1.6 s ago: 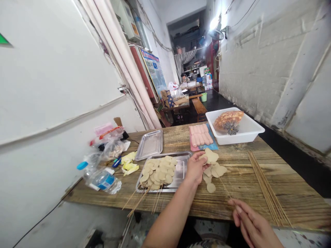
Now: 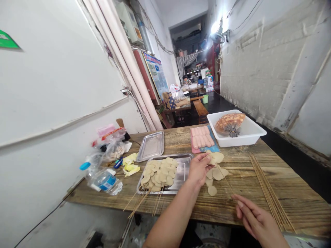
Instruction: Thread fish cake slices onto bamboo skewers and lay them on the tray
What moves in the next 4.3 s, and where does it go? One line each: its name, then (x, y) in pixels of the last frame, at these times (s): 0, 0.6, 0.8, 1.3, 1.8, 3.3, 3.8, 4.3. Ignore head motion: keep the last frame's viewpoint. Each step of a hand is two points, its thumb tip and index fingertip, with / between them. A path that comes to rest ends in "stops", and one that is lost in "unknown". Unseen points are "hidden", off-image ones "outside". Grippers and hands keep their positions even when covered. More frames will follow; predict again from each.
bamboo skewer: (228, 184) (229, 182) (229, 181) (224, 181) (229, 177) (246, 181) (248, 182) (249, 183)
large oval fish cake slice: (216, 158) (219, 157) (221, 158) (218, 159) (233, 173) (250, 187) (252, 189) (252, 190)
left hand: (212, 156)/(210, 155) (216, 156)/(214, 154) (218, 157)/(216, 155) (214, 155)/(216, 154) (229, 167)/(231, 167) (224, 175)/(214, 171) (221, 176)/(213, 174) (220, 169)/(218, 170)
right hand: (237, 202)/(228, 195) (238, 200)/(229, 194) (237, 197)/(228, 191) (232, 198)/(224, 192) (236, 191)/(228, 186) (260, 211)/(252, 208) (262, 213)/(256, 211) (263, 214)/(256, 212)

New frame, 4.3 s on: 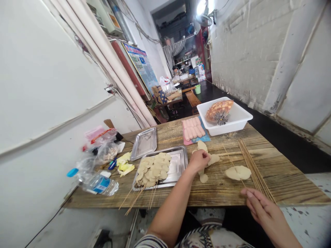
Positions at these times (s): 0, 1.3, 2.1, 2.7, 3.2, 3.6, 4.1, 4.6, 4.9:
bamboo skewer: (235, 167) (220, 179) (217, 179) (217, 179) (218, 178) (220, 177) (220, 177) (221, 174) (220, 174)
large oval fish cake slice: (238, 173) (224, 185) (221, 184) (222, 182) (223, 183) (225, 180) (223, 185) (225, 179) (225, 178)
oval fish cake slice: (206, 156) (199, 151) (199, 152) (199, 151) (200, 150) (202, 150) stops
left hand: (209, 157)/(208, 158) (199, 149)/(200, 148) (200, 150)/(201, 148) (200, 150)/(200, 148) (202, 150)/(201, 147) (202, 150)/(202, 148) (203, 151)/(203, 149) (204, 149)/(205, 148) (201, 147)/(204, 148)
right hand: (246, 194)/(242, 192) (237, 207)/(230, 205) (232, 207)/(226, 203) (232, 205)/(226, 199) (235, 206)/(227, 200) (236, 205)/(228, 197) (238, 204)/(228, 190) (238, 198)/(228, 190) (236, 198)/(228, 189)

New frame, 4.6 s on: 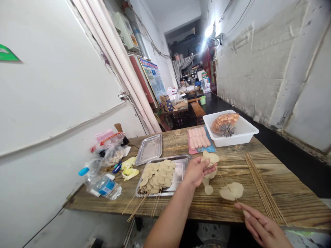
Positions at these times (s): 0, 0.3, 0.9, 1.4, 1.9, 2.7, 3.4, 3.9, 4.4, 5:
bamboo skewer: (227, 186) (227, 186) (227, 185) (227, 184) (223, 182) (232, 175) (250, 177) (250, 176) (251, 177) (240, 183)
large oval fish cake slice: (232, 192) (231, 191) (231, 189) (230, 190) (226, 187) (235, 179) (255, 183) (254, 183) (256, 185) (246, 191)
oval fish cake slice: (211, 159) (211, 159) (211, 159) (214, 161) (213, 161) (225, 168) (245, 170) (244, 170) (246, 171) (234, 178)
oval fish cake slice: (210, 173) (210, 173) (210, 173) (210, 173) (210, 173) (210, 173) (210, 173) (214, 171) (219, 173) (211, 165)
left hand: (211, 159)/(212, 158) (208, 157)/(211, 158) (211, 158)/(212, 158) (213, 159)/(214, 159) (209, 158)/(212, 159) (209, 158)/(210, 158) (211, 167)/(210, 167) (216, 171)/(210, 169) (220, 176)/(220, 170) (214, 165)/(211, 163)
right hand: (245, 213)/(234, 204) (244, 212)/(235, 203) (243, 211)/(235, 203) (242, 210)/(232, 203) (237, 208)/(229, 202) (246, 199)/(238, 194) (268, 207)/(258, 199) (266, 208)/(258, 201) (270, 210)/(261, 203) (264, 216)/(253, 208)

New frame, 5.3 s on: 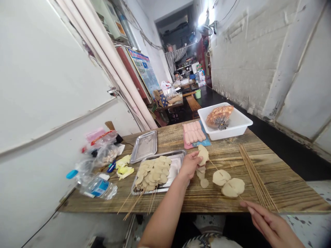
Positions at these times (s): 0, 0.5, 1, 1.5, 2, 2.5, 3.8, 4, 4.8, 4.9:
bamboo skewer: (226, 181) (224, 182) (224, 182) (224, 181) (222, 180) (221, 180) (219, 177) (220, 177) (218, 173) (217, 172)
large oval fish cake slice: (233, 188) (231, 189) (231, 190) (229, 188) (228, 187) (227, 187) (225, 184) (225, 184) (223, 178) (222, 177)
oval fish cake slice: (221, 178) (219, 180) (220, 180) (219, 178) (217, 177) (217, 177) (214, 174) (215, 174) (213, 167) (212, 167)
oval fish cake slice: (203, 156) (204, 156) (206, 156) (208, 156) (205, 156) (205, 155) (207, 156) stops
left hand: (206, 157)/(204, 152) (205, 156)/(204, 152) (206, 156)/(206, 152) (207, 157)/(208, 153) (206, 155)/(205, 151) (205, 155)/(203, 152) (205, 154)/(203, 149) (207, 154)/(203, 147) (208, 153)/(209, 153) (210, 154)/(211, 156)
right hand: (249, 211)/(239, 203) (245, 213)/(237, 205) (246, 214)/(237, 208) (244, 212)/(235, 203) (242, 212)/(234, 203) (241, 211)/(233, 200) (235, 208)/(228, 198) (236, 207)/(228, 197) (232, 200)/(225, 191) (231, 201)/(225, 191)

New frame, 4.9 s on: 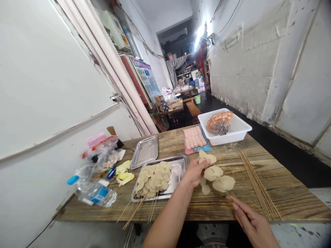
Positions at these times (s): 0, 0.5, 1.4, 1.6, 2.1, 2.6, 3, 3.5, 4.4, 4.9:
left hand: (211, 160)/(212, 162) (209, 161)/(211, 161) (206, 157)/(210, 158) (210, 162)/(210, 161) (205, 160)/(209, 162) (211, 164)/(207, 162) (212, 165)/(210, 162) (210, 162)/(210, 162) (217, 173)/(215, 171) (213, 172)/(214, 168)
right hand: (233, 208)/(227, 199) (233, 208)/(226, 199) (233, 206)/(226, 197) (233, 204)/(227, 195) (230, 206)/(225, 197) (230, 208)/(224, 200) (230, 206)/(222, 200) (231, 204)/(223, 200) (232, 199)/(226, 193) (231, 201)/(225, 195)

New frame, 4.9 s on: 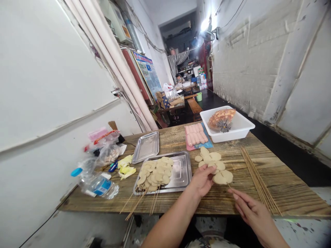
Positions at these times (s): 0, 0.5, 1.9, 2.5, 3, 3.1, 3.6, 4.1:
bamboo skewer: (221, 173) (218, 177) (237, 172) (225, 180) (221, 181) stops
large oval fish cake slice: (223, 178) (220, 183) (241, 181) (229, 187) (225, 188) stops
oval fish cake slice: (217, 167) (213, 173) (234, 170) (222, 176) (218, 177) stops
oval fish cake slice: (214, 156) (210, 162) (230, 162) (218, 168) (213, 168) stops
small fish cake slice: (199, 158) (199, 158) (200, 156) (207, 149) (204, 152) stops
left hand: (216, 167)/(216, 163) (207, 161)/(208, 159) (205, 150)/(202, 151) (206, 150)/(204, 147) (202, 149)/(199, 148) stops
right hand: (233, 195)/(226, 190) (232, 201)/(226, 196) (254, 201)/(248, 195) (245, 208)/(237, 201) (240, 209)/(233, 202) stops

